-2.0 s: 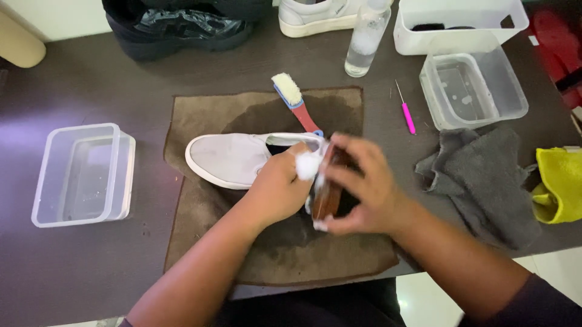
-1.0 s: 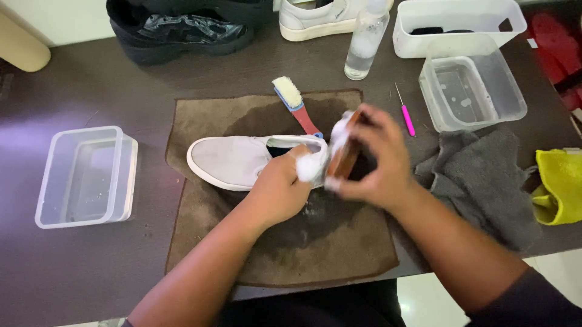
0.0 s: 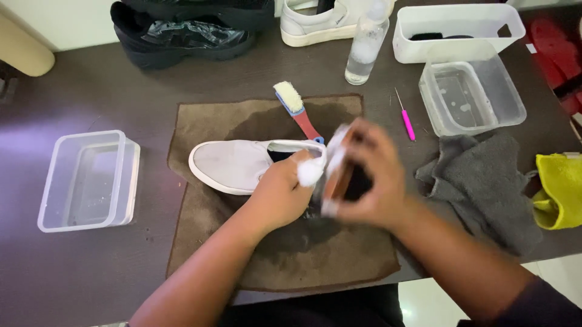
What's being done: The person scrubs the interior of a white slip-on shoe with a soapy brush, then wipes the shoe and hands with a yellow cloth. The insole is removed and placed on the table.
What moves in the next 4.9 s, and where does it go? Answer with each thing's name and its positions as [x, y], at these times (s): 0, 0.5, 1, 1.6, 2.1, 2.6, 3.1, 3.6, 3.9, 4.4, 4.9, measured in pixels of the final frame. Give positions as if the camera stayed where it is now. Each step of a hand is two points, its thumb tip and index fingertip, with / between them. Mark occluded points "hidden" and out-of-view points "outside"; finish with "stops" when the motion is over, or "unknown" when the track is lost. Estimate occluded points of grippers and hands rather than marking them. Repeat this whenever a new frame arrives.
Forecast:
wooden scrub brush: [336, 171] [345, 153] [332, 191] [329, 194] [345, 157] [329, 198] [344, 153] [330, 190] [328, 194] [345, 160] [344, 166]
left hand: [314, 168]/[319, 168] [313, 170]/[318, 162] [313, 168]/[320, 166] [312, 169]/[316, 166] [313, 175]/[316, 159] [314, 172]/[316, 161] [311, 175]/[315, 161] [310, 170]/[313, 153] [313, 167]/[318, 154] [312, 172]/[317, 167] [310, 175]/[311, 151]
right hand: [320, 210]/[342, 150] [331, 187]/[353, 134] [322, 231]/[332, 170] [321, 237]/[331, 177] [330, 189]/[350, 137] [316, 238]/[325, 183] [325, 188]/[349, 132] [320, 230]/[329, 179] [318, 230]/[325, 181] [323, 191]/[349, 131] [327, 199]/[352, 140]

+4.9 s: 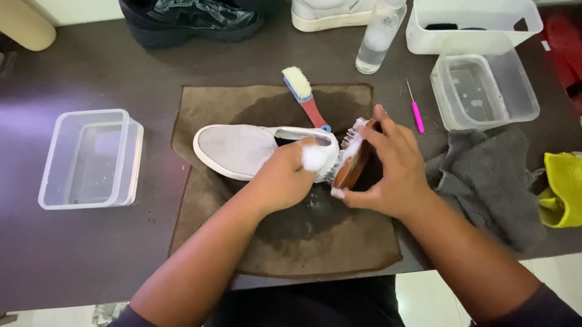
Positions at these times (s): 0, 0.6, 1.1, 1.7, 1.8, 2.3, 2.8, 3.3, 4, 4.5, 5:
wooden scrub brush: [353, 156] [349, 152] [337, 179] [348, 152] [334, 185] [356, 137] [329, 182] [353, 141] [346, 148] [335, 172] [342, 158]
left hand: [319, 163]/[319, 140] [319, 163]/[324, 154] [321, 155]/[325, 146] [323, 159]/[326, 140] [319, 155]/[331, 140] [317, 155]/[330, 153] [318, 148]/[324, 151] [313, 159]/[312, 148] [309, 155]/[320, 153] [310, 157]/[322, 154] [308, 159]/[323, 158]
right hand: [334, 189]/[363, 130] [334, 188]/[359, 128] [326, 223]/[341, 152] [330, 191]/[356, 121] [321, 230]/[332, 160] [336, 169]/[368, 109] [316, 221]/[320, 170] [333, 173]/[359, 114] [328, 184]/[354, 118] [325, 211]/[336, 147] [329, 195]/[350, 129]

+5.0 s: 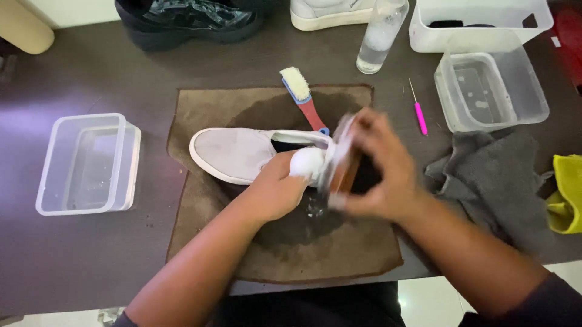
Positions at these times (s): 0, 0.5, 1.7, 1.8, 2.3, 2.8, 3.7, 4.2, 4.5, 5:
wooden scrub brush: [342, 163] [340, 183] [343, 166] [338, 194] [348, 151] [330, 185] [335, 167] [332, 175] [332, 185] [347, 153]
left hand: [307, 163]/[323, 162] [308, 169]/[322, 152] [306, 173]/[321, 155] [307, 172]/[322, 158] [306, 171]/[320, 173] [312, 159]/[319, 182] [310, 162]/[321, 175] [306, 168]/[322, 159] [306, 168]/[323, 159] [304, 174]/[316, 157]
right hand: [329, 200]/[351, 132] [336, 220]/[340, 155] [328, 208]/[352, 137] [327, 239]/[332, 179] [328, 189]/[355, 125] [320, 223]/[320, 173] [323, 214]/[343, 145] [323, 215]/[328, 160] [323, 226]/[323, 171] [328, 193]/[354, 129]

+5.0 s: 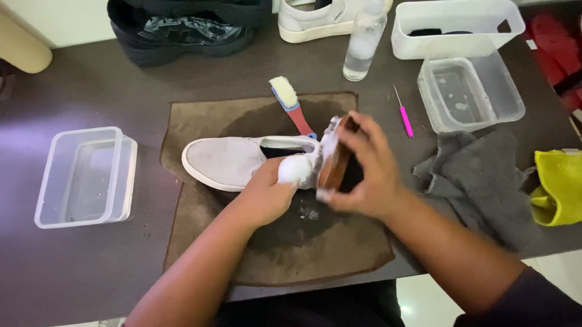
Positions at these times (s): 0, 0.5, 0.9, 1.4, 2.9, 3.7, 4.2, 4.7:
wooden scrub brush: [334, 156] [323, 186] [335, 151] [321, 188] [320, 187] [317, 181] [335, 157] [322, 188]
left hand: [295, 178]/[307, 162] [300, 176]/[310, 155] [297, 176]/[309, 158] [300, 173]/[315, 156] [299, 171]/[313, 171] [293, 169]/[307, 175] [297, 175]/[310, 159] [295, 173]/[310, 159]
right hand: [318, 196]/[339, 133] [314, 223]/[315, 169] [322, 189]/[343, 126] [312, 225]/[312, 170] [313, 224]/[319, 159] [310, 223]/[318, 158] [320, 192]/[349, 123] [313, 224]/[320, 155]

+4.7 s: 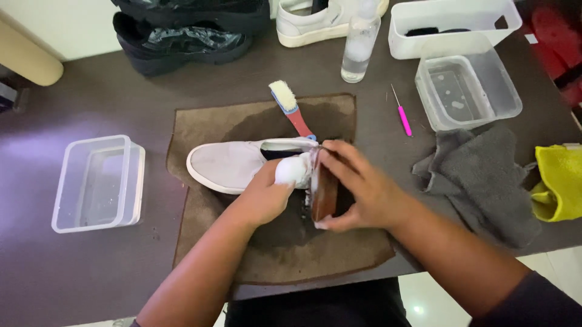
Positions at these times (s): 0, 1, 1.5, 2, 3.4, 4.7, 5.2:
wooden scrub brush: [323, 187] [331, 167] [329, 172] [324, 182] [332, 154] [361, 173] [371, 137]
left hand: [297, 174]/[311, 160] [299, 181]/[308, 161] [298, 183]/[310, 163] [298, 182]/[312, 163] [301, 181]/[313, 158] [298, 174]/[314, 157] [292, 189]/[308, 172]
right hand: [314, 223]/[320, 156] [325, 207]/[338, 137] [321, 209]/[333, 143] [313, 225]/[321, 154] [320, 191]/[338, 136] [382, 183]/[371, 145] [387, 149]/[383, 107]

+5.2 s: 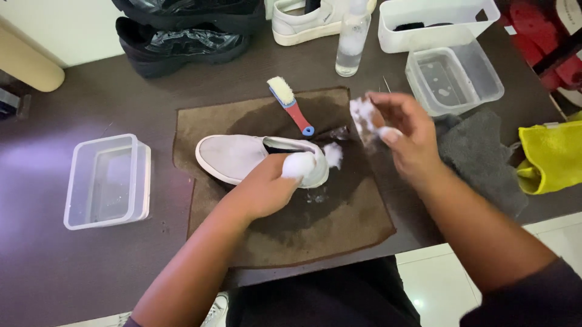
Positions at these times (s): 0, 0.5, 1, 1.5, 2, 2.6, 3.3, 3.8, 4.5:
white slip-on shoe: [260, 159] [259, 162] [260, 173] [264, 165] [272, 153] [260, 146] [250, 162] stops
wooden scrub brush: [368, 123] [323, 115] [328, 107] stops
yellow cloth: [550, 158] [550, 158] [550, 158] [568, 146] outside [432, 103] [297, 163] [300, 167] [296, 169]
left hand: [298, 174]/[311, 160] [298, 180]/[309, 162] [292, 194]/[314, 177] [283, 187]/[287, 167] [303, 166]/[317, 162] [281, 163]/[277, 140] [286, 204]/[298, 188] [286, 185]/[297, 181] [278, 182]/[304, 165]
right hand: [384, 132]/[378, 95] [313, 138]/[324, 105] [449, 144]/[472, 118] [567, 175]/[544, 131] outside [432, 137]/[449, 109] [282, 189]/[303, 127] [291, 179]/[300, 135] [281, 186]/[310, 127]

